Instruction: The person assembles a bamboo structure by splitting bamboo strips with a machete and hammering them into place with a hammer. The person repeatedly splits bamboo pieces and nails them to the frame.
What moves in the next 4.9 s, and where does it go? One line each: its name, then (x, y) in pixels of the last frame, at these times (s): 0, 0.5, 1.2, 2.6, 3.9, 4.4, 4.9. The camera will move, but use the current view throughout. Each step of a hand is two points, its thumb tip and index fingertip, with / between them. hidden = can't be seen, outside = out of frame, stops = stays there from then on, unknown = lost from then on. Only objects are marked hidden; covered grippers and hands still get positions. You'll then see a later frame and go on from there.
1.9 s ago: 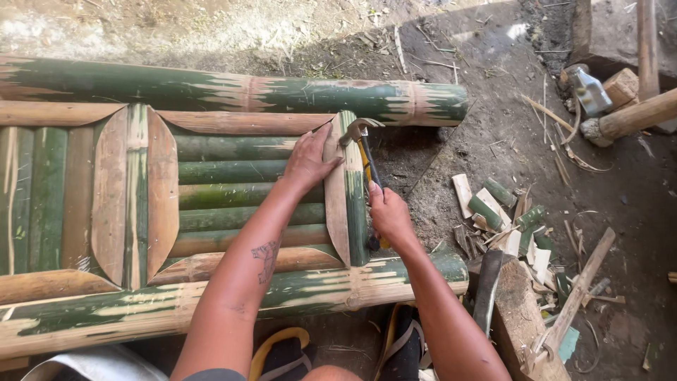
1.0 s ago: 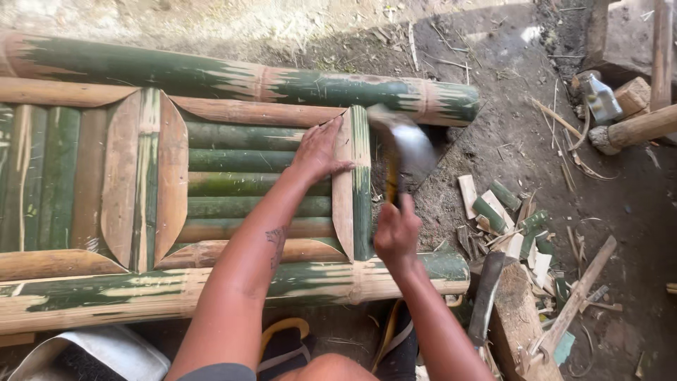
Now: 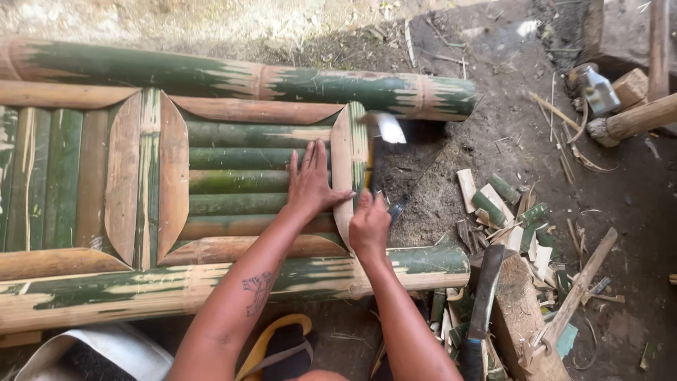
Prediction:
claw hammer with yellow and black handle: (373, 164) (325, 190) outside (373, 258) (388, 255) stops
left hand: (356, 194)/(318, 136) (288, 199)/(270, 170) outside (334, 215)/(333, 201) (350, 212)/(353, 212) (348, 242)/(342, 186) (355, 248)/(331, 183)
right hand: (365, 189)/(362, 204) (328, 217)/(327, 235) outside (376, 285)/(375, 300) (384, 291)/(388, 292) (379, 299)/(374, 314) (389, 308)/(389, 317)

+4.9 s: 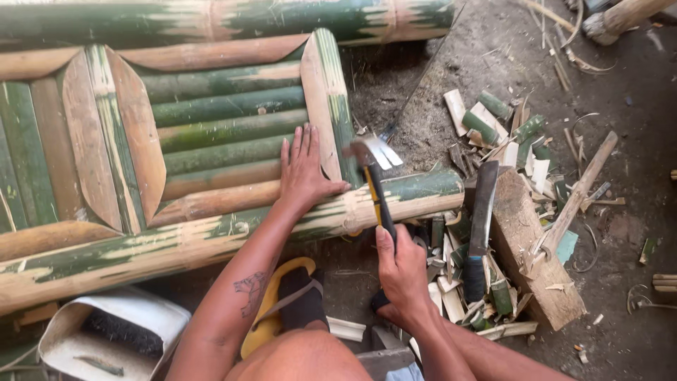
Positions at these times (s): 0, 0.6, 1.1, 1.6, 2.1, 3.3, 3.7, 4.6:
claw hammer with yellow and black handle: (378, 194) (361, 190) (367, 183) (369, 178) (245, 221) (150, 309) (327, 149) (352, 120)
left hand: (347, 191)/(312, 127) (349, 190)/(312, 125) (347, 189)/(311, 126) (347, 188)/(312, 124) (177, 241)/(161, 230) (133, 296)/(123, 294) (273, 141)/(270, 137) (335, 124)/(312, 91)
right hand: (385, 239)/(387, 249) (370, 207)/(379, 208) (368, 205)/(372, 207) (368, 208)/(368, 212) (283, 231)/(298, 235) (198, 293)/(218, 286) (339, 176)/(348, 184) (356, 160)/(362, 169)

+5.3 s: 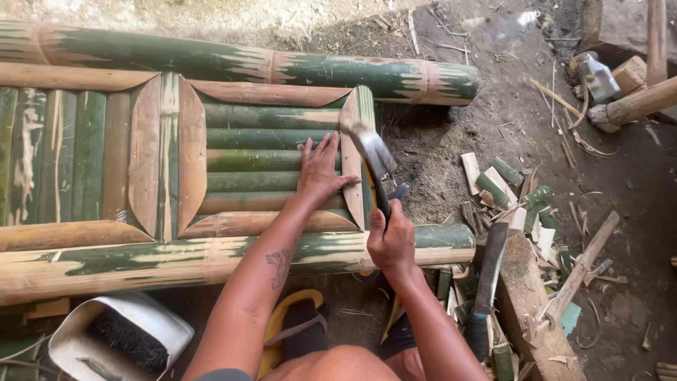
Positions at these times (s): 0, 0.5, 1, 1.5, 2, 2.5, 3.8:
claw hammer with yellow and black handle: (377, 182) (410, 189) (535, 288) (573, 374) outside hidden hidden
hand saw with orange and dark handle: (417, 174) (417, 174) (503, 171) (581, 312) (588, 316) (588, 316) hidden
left hand: (363, 180)/(335, 126) (374, 181)/(361, 145) (449, 196)/(445, 196) (533, 299)/(515, 293) (488, 199)/(478, 190) (283, 172)/(271, 164) (309, 213)/(311, 224)
right hand: (372, 202)/(381, 210) (402, 214)/(403, 227) (483, 280)/(474, 288) (545, 347)/(561, 363) (520, 191)/(519, 176) (327, 190)/(315, 191) (312, 178)/(298, 184)

